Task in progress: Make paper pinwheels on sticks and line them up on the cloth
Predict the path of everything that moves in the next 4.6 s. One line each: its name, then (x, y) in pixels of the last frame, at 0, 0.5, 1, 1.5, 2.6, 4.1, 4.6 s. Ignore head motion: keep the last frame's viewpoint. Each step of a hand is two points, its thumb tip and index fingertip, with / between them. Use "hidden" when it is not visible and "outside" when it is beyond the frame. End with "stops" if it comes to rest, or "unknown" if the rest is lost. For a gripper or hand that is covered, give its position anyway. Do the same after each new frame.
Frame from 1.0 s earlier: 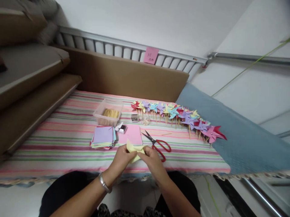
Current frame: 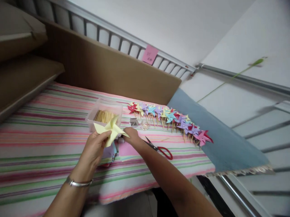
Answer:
yellow paper pinwheel: (111, 130) (112, 132) (113, 135) (121, 139) (121, 140) (122, 141) (122, 142)
small metal thumbtack: hidden hidden (133, 135) (127, 143) stops
left hand: (114, 131)/(112, 127) (114, 133)/(111, 131) (115, 137)/(113, 135) (126, 139)/(124, 135) (126, 140)/(125, 135) (128, 143)/(126, 137) (129, 144)/(127, 138)
right hand: (123, 136)/(123, 137) (122, 138)/(123, 137) (133, 136)/(132, 138) (129, 143)/(128, 145) (128, 142)/(128, 143) stops

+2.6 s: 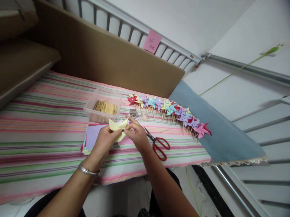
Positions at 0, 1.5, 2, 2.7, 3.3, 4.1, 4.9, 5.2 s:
yellow paper pinwheel: (119, 128) (119, 130) (119, 130) (118, 129) (114, 128) (141, 136) (143, 134) (142, 134)
thin wooden stick: (164, 131) (164, 131) (164, 131) (164, 131) (153, 127) (153, 120) (145, 126) (143, 127)
left hand: (124, 129)/(123, 124) (125, 131)/(124, 126) (126, 132)/(124, 127) (124, 131)/(122, 128) (118, 127)/(115, 120) (140, 135)/(137, 135) (138, 132)/(140, 132) (137, 131)/(139, 130)
right hand: (125, 131)/(126, 132) (125, 131)/(127, 131) (124, 132)/(127, 132) (124, 131)/(124, 126) (158, 131)/(154, 129) (155, 121)/(153, 121) (144, 128)/(141, 128) (142, 129)/(141, 130)

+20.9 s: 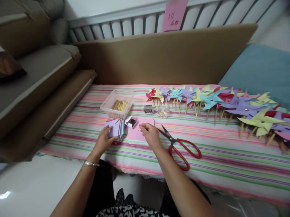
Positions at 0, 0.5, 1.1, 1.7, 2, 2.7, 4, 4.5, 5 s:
purple paper square: (113, 128) (112, 127) (112, 125) (112, 124) (102, 119) (127, 144) (93, 162) (87, 160) (75, 164)
left hand: (117, 136)/(112, 127) (114, 135)/(112, 128) (112, 135)/(111, 129) (109, 129)/(110, 128) (98, 123)/(99, 120) (118, 144)/(119, 145) outside/(72, 188) outside/(60, 184) (34, 212)/(56, 178)
right hand: (141, 127)/(139, 127) (140, 127)/(138, 128) (139, 128)/(137, 129) (139, 128)/(137, 128) (140, 127)/(138, 128) (140, 148)/(142, 149) outside outside/(90, 215) outside

